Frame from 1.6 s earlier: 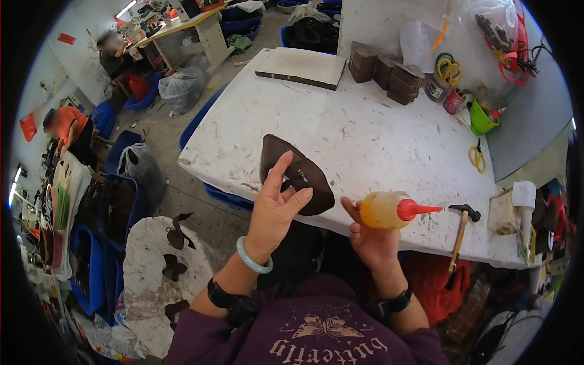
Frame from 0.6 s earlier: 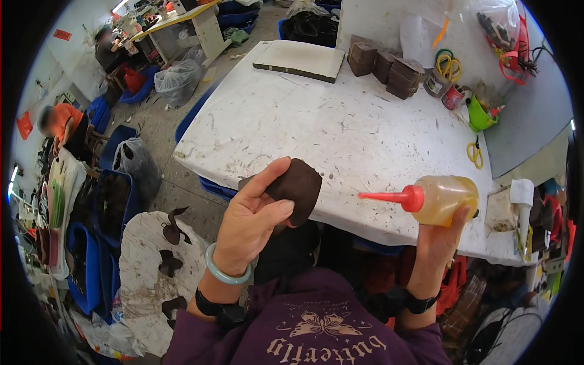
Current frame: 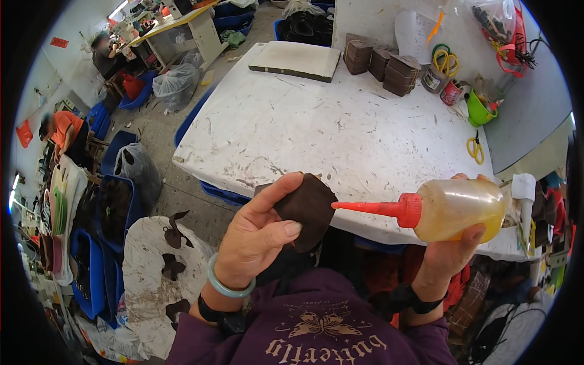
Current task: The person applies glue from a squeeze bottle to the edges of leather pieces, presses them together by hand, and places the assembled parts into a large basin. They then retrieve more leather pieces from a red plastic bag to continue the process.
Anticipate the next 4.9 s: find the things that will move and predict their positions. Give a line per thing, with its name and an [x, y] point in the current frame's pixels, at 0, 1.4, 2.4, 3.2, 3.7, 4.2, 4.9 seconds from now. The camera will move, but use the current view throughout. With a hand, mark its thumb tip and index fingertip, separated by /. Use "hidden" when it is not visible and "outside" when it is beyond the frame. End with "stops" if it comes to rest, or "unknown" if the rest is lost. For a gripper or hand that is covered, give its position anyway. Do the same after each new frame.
glue squeeze bottle with red nozzle: [454, 210] [450, 219] [440, 235] [428, 246] [432, 243] [439, 231] [460, 192]
dark brown curved leather piece: [301, 211] [300, 211] [293, 198] [274, 190] [274, 189] [285, 193] [275, 189]
left hand: [292, 231]/[296, 173] [289, 237]/[292, 173] [295, 220]/[287, 166] [302, 213]/[287, 163] [302, 213]/[288, 165] [300, 214]/[290, 166] [287, 197]/[297, 180]
right hand: [481, 230]/[477, 176] [476, 235]/[478, 182] [467, 253]/[478, 193] [448, 277]/[475, 199] [451, 277]/[482, 209] [459, 257]/[485, 201] [482, 207]/[477, 183]

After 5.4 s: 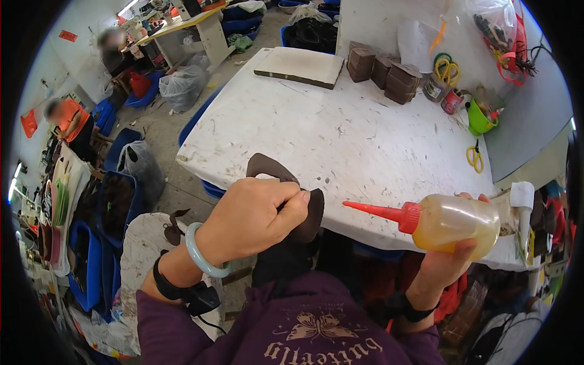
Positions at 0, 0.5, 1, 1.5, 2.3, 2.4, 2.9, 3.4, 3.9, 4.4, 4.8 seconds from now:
glue squeeze bottle with red nozzle: [451, 224] [446, 227] [449, 228] [447, 230] [446, 224] [446, 224] [443, 231] [442, 234] [443, 221] [432, 196] [440, 204]
dark brown curved leather piece: [294, 196] [307, 203] [306, 203] [302, 199] [306, 199] [306, 198] [303, 188] [303, 183] [308, 196] [311, 201] [307, 193]
left hand: [306, 198]/[286, 214] [319, 212]/[288, 227] [319, 211]/[289, 225] [314, 207]/[286, 219] [320, 204]/[292, 219] [319, 202]/[292, 218] [306, 182]/[281, 206] [300, 167]/[286, 202] [311, 183]/[290, 216] [317, 193]/[296, 219] [312, 184]/[290, 211]
right hand: [478, 242]/[481, 194] [469, 250]/[479, 197] [473, 251]/[482, 199] [471, 250]/[480, 200] [470, 246]/[479, 195] [470, 246]/[479, 195] [467, 248]/[475, 197] [463, 252]/[473, 200] [466, 239]/[474, 194] [453, 215]/[469, 181] [464, 219]/[462, 184]

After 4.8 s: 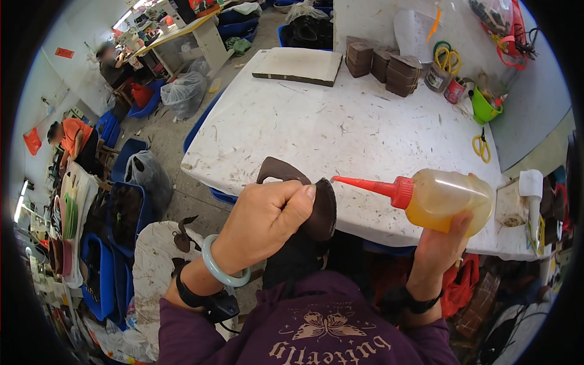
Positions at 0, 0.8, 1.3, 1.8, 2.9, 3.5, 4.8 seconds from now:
glue squeeze bottle with red nozzle: [445, 200] [441, 217] [457, 201] [417, 181] [391, 178] [375, 174] [376, 165]
dark brown curved leather piece: [307, 197] [301, 187] [294, 179] [289, 166] [303, 166] [301, 187] [273, 170]
left hand: [311, 189]/[291, 216] [299, 174]/[287, 207] [284, 159]/[289, 190] [271, 147]/[289, 174] [275, 149]/[308, 168] [286, 164]/[293, 163] [269, 152]/[271, 157]
right hand: [471, 215]/[468, 178] [465, 232]/[471, 186] [474, 224]/[478, 188] [422, 186]/[389, 186] [395, 181]/[359, 181] [390, 176]/[354, 185] [395, 166]/[342, 172]

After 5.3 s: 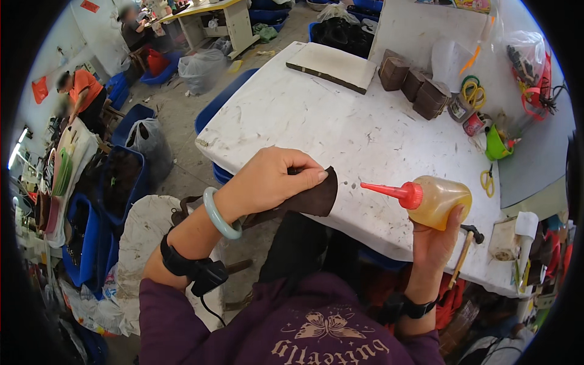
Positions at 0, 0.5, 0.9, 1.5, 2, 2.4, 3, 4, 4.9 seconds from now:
glue squeeze bottle with red nozzle: [435, 202] [449, 210] [448, 224] [446, 232] [449, 239] [447, 239] [445, 242] [440, 239] [456, 223]
dark brown curved leather piece: [308, 195] [318, 200] [325, 222] [328, 229] [331, 230] [332, 230] [333, 221] [331, 207] [319, 196]
left hand: [320, 174]/[318, 173] [337, 181]/[333, 182] [335, 205]/[334, 202] [332, 213]/[334, 206] [335, 214]/[338, 208] [333, 213]/[337, 207] [334, 204]/[335, 198] [334, 188]/[332, 184] [329, 178]/[325, 161]
right hand: [464, 206]/[447, 185] [473, 221]/[461, 198] [470, 237]/[467, 202] [463, 249]/[476, 209] [464, 258]/[483, 216] [462, 259]/[481, 219] [458, 261]/[477, 222] [458, 253]/[464, 216] [472, 238]/[471, 216]

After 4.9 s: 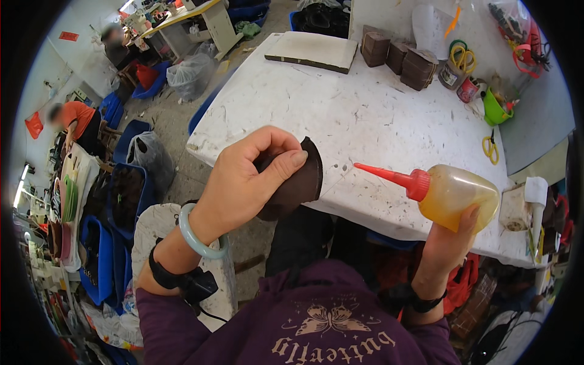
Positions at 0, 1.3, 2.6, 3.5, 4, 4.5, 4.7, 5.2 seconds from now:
glue squeeze bottle with red nozzle: [454, 196] [448, 185] [448, 199] [454, 203] [456, 200] [462, 196] [459, 205] [455, 204]
dark brown curved leather piece: [292, 182] [291, 207] [295, 211] [284, 202] [285, 196] [288, 197] [284, 192] [282, 188]
left hand: [298, 163]/[294, 146] [312, 190]/[316, 205] [315, 194]/[314, 213] [306, 213]/[309, 195] [303, 202]/[307, 185] [301, 200]/[305, 186] [297, 195]/[302, 177] [296, 187]/[299, 173]
right hand: [474, 211]/[471, 186] [472, 198]/[463, 168] [464, 225]/[480, 174] [463, 221]/[469, 181] [463, 216]/[464, 179] [464, 215]/[466, 173] [463, 218]/[465, 180] [461, 222]/[466, 181]

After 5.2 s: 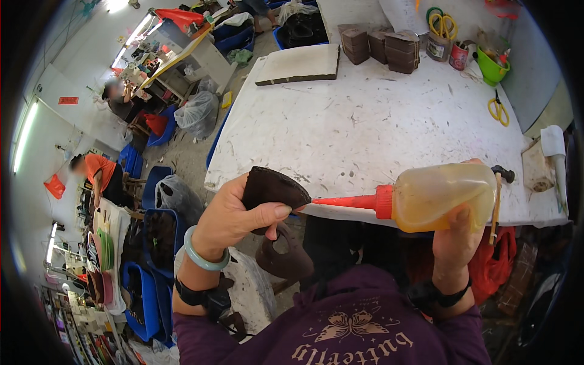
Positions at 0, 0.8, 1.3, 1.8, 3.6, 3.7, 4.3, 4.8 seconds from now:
glue squeeze bottle with red nozzle: [438, 197] [430, 185] [453, 139] [464, 115] [437, 135] stops
dark brown curved leather piece: [276, 212] [281, 205] [231, 208] [190, 238] [240, 263] [243, 265] [253, 261] [242, 263]
left hand: [287, 209]/[291, 194] [293, 202]/[296, 190] [224, 191]/[226, 183] [167, 219]/[169, 211] [236, 283]/[237, 277] [237, 283]/[239, 278] [242, 286]/[244, 277] [224, 284]/[219, 275]
right hand: [463, 209]/[468, 159] [444, 199]/[466, 152] [465, 136]/[453, 131] [463, 114]/[458, 105] [272, 247]/[273, 243] [273, 247]/[274, 244] [279, 254]/[270, 248] [280, 248]/[273, 238]

